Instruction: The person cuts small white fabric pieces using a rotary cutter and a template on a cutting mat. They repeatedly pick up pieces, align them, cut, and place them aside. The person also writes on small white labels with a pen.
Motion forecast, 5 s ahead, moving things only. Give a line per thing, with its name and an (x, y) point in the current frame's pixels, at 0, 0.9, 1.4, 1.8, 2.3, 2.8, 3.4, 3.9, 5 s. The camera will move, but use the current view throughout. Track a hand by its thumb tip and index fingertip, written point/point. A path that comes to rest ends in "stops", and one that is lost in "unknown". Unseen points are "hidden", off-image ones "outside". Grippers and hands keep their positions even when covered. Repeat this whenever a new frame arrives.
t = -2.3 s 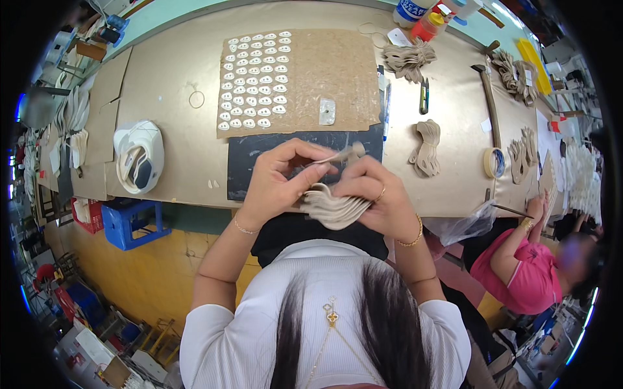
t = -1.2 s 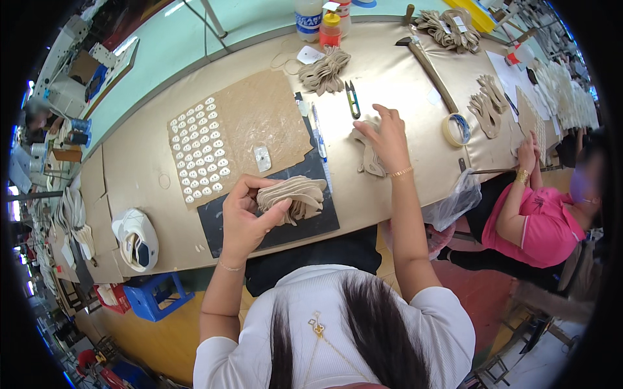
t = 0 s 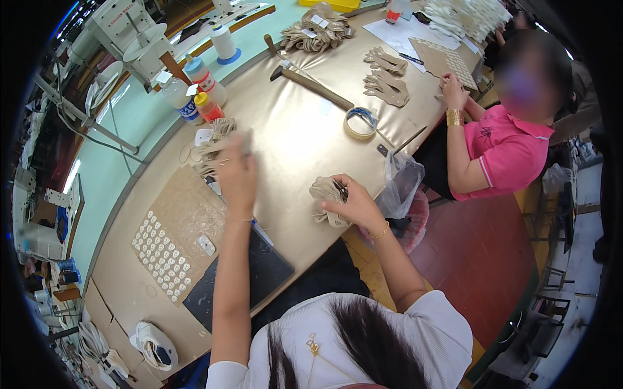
stack of beige fabric cutouts: (232, 156) (249, 159) stops
bundle of beige fabric cutouts: (329, 201) (259, 259) (254, 258) (249, 268) (264, 307) (265, 310) (251, 286) (241, 286) (254, 274)
green and blue thread snips: (341, 191) (278, 240) (260, 272) (260, 266) (277, 278) (276, 218) (251, 191) hidden (300, 195)
left hand: (252, 155)/(234, 134) (255, 261)/(254, 238) (262, 265)/(239, 245) (248, 277)/(235, 254) (259, 319)/(263, 294) (254, 322)/(257, 288) (245, 298)/(248, 271) (236, 296)/(243, 278) (247, 284)/(245, 263)
right hand: (321, 204)/(330, 181) (267, 244)/(265, 238) (267, 260)/(257, 258) (256, 273)/(258, 270) (268, 290)/(282, 287) (262, 228)/(270, 230) (246, 202)/(255, 199) (238, 181)/(245, 160) (255, 242)/(240, 250)

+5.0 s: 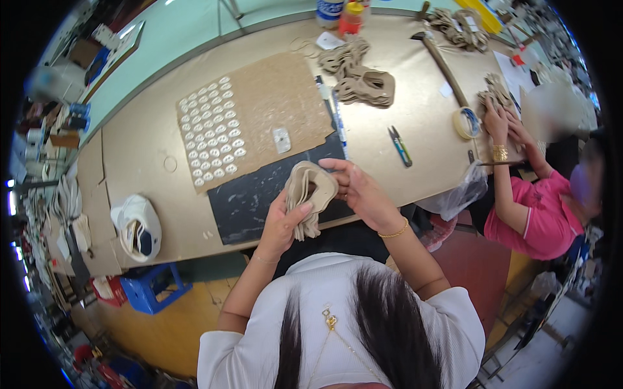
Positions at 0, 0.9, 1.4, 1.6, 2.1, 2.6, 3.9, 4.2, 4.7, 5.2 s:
bundle of beige fabric cutouts: (310, 196) (309, 205) (309, 205) (310, 206) (326, 208) (331, 218) (385, 151) stops
green and blue thread snips: (400, 147) (400, 147) (400, 147) (400, 147) (400, 147) (400, 147) (406, 134) (410, 137) (419, 136) (419, 136)
single beige U-shaped fabric piece: hidden hidden hidden hidden hidden hidden hidden hidden (379, 149) (390, 141)
left hand: (306, 203)/(308, 181) (295, 198)/(316, 189) (304, 203)/(309, 191) (301, 208)/(306, 189) (315, 226)/(320, 203) (305, 209)/(329, 197) (292, 192)/(312, 181) (305, 199)/(317, 183) (309, 199)/(317, 183) (310, 200)/(323, 187)
right hand: (354, 164)/(320, 165) (336, 181)/(320, 173) (320, 191)/(316, 176) (310, 194)/(313, 176) (316, 208)/(312, 189) (330, 199)/(336, 189) (402, 138)/(408, 135) (409, 144)/(415, 143) (400, 138)/(404, 135) (401, 151)/(404, 146)

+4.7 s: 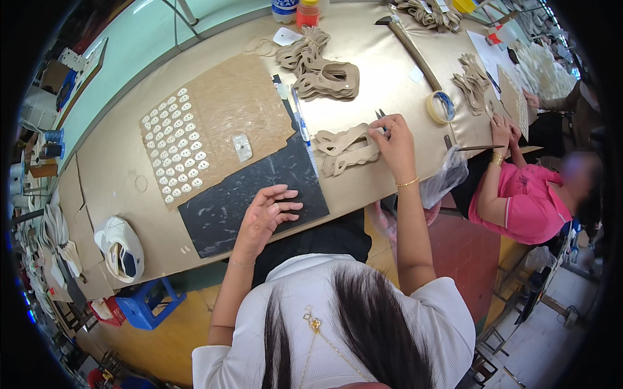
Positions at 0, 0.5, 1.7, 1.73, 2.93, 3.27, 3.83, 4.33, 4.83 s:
single beige U-shaped fabric piece: (349, 144) (354, 137) (270, 212) (270, 212) (294, 199) (304, 190) (362, 143) (345, 144) (320, 153)
left hand: (276, 206)/(285, 186) (277, 206)/(291, 191) (250, 207)/(266, 189) (250, 207)/(267, 189) (256, 196)/(271, 183) (262, 195)/(278, 185) (260, 197)/(285, 182) (256, 197)/(286, 179) (248, 191)/(278, 175)
right hand: (369, 130)/(374, 126) (367, 147)/(371, 141) (287, 211)/(282, 201) (288, 210)/(284, 201) (304, 193)/(299, 185) (317, 175)/(312, 172) (366, 149)/(366, 144) (344, 151)/(344, 145) (245, 225)/(240, 214)

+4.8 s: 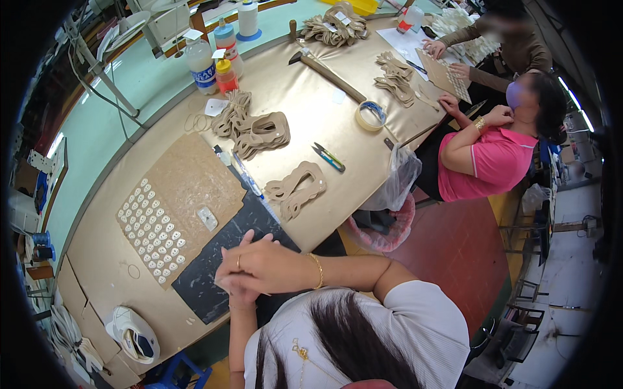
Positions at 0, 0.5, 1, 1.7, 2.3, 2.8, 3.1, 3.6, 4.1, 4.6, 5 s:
single beige U-shaped fabric piece: (268, 203) (251, 218) (234, 232) (274, 200) (310, 171) (304, 177) (302, 180) (299, 182) (295, 181) (288, 194) (298, 182)
right hand: (226, 282)/(220, 275) (224, 281)/(223, 274) (233, 255)/(234, 249) (241, 238)/(245, 233) (306, 163)/(308, 159) (295, 172)/(298, 168) (292, 176)/(295, 174) (287, 181)/(290, 177) (300, 168)/(303, 164) (290, 173)/(292, 173) (317, 161)/(321, 155)

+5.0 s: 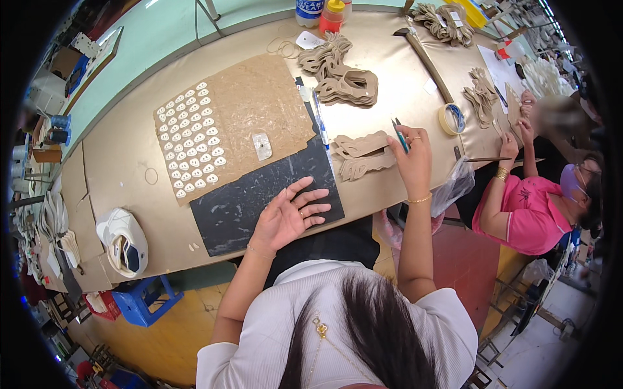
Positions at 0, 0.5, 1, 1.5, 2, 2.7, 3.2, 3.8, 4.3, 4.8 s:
green and blue thread snips: (400, 135) (400, 135) (404, 129) (407, 124) (243, 140) (240, 124) (229, 108) (228, 86) (229, 87) (233, 85)
left hand: (281, 189)/(311, 180) (282, 209)/(298, 189) (283, 202)/(268, 178) (286, 202)/(271, 179) (291, 200)/(275, 178) (294, 203)/(276, 179) (294, 202)/(277, 180) (294, 203)/(276, 176) stops
right hand: (391, 137)/(396, 134) (373, 168)/(373, 156) (364, 121)/(366, 118) (401, 128)/(413, 129) (249, 141)/(250, 133) (242, 123)/(246, 118) (235, 107)/(238, 104) (233, 86)/(236, 84) (234, 87)/(236, 85) (237, 90)/(242, 83)

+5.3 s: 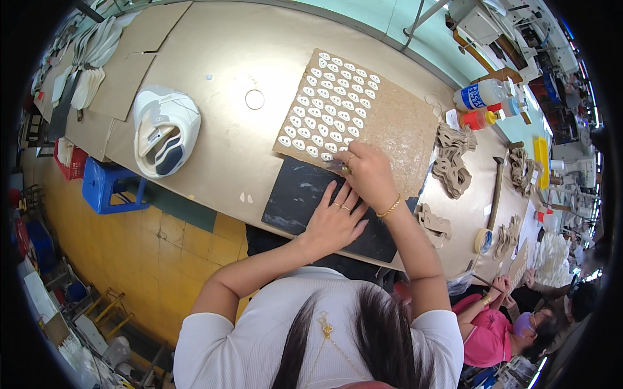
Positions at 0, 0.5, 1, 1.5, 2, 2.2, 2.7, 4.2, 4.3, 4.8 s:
green and blue thread snips: (339, 165) (333, 180) (343, 158) (352, 184) (348, 183) (357, 164) (360, 139) (377, 87) (375, 87) (319, 166)
right hand: (342, 167)/(340, 159) (341, 169)/(343, 164) (349, 156)/(344, 148) (361, 171)/(350, 158) (358, 179)/(352, 168) (354, 169)/(355, 159) (360, 142)/(362, 137) (376, 88)/(378, 87) (375, 89)/(377, 88) (330, 156)/(322, 149)

